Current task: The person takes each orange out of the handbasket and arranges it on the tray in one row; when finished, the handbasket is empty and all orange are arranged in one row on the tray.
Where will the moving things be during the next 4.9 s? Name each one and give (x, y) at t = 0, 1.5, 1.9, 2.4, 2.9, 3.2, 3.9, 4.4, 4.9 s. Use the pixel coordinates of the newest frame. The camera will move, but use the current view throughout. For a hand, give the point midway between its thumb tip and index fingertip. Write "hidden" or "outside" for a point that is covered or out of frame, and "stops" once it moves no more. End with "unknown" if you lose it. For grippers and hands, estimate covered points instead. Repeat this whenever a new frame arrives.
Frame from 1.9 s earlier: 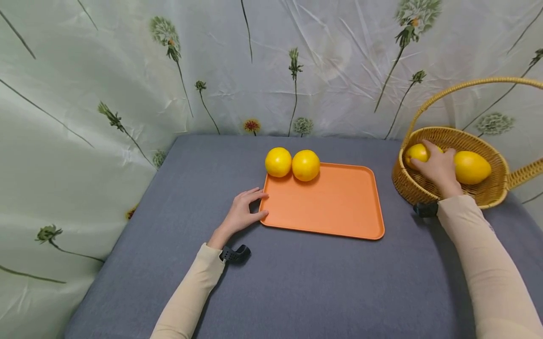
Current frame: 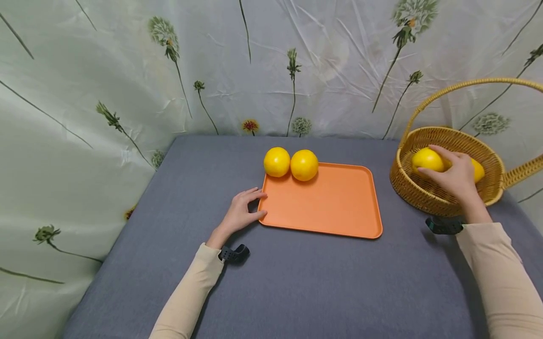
yellow-orange orange: (428, 163) (415, 150) (401, 154) (383, 161) (365, 164) (359, 168) (339, 167) (333, 169) (332, 169)
right hand: (426, 157) (411, 152) (397, 157) (378, 165) (361, 169) (355, 170) (334, 170) stops

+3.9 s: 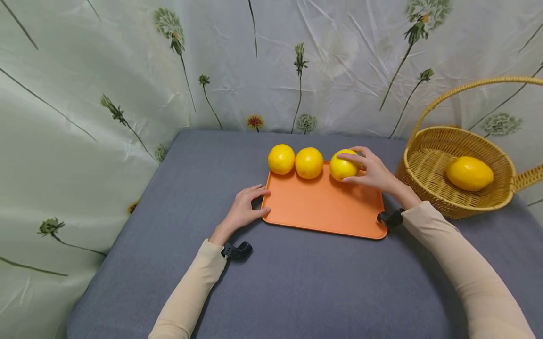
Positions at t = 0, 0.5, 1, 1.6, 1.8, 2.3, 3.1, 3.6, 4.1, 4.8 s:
right hand: (340, 169) (335, 166) (336, 168) (338, 165) (338, 165) (344, 166) (380, 159) (410, 154) (448, 150) (491, 156)

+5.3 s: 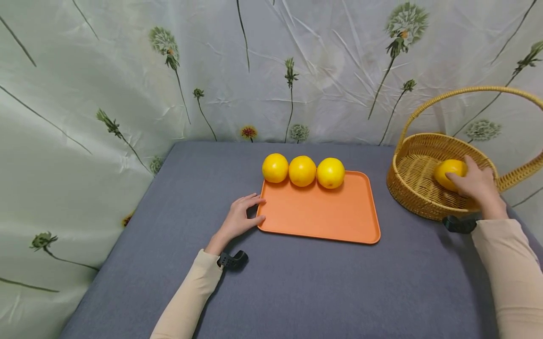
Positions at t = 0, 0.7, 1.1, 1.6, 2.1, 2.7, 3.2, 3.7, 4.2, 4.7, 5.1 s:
deep-colored orange: (453, 175) (452, 177) (451, 177) (444, 174) (443, 173) (440, 173) (432, 175) (423, 172) (402, 175) (380, 182) (366, 183)
right hand: (462, 162) (454, 175) (453, 171) (443, 170) (441, 170) (439, 170) (432, 173) (425, 175) (405, 180) (382, 189) (364, 187)

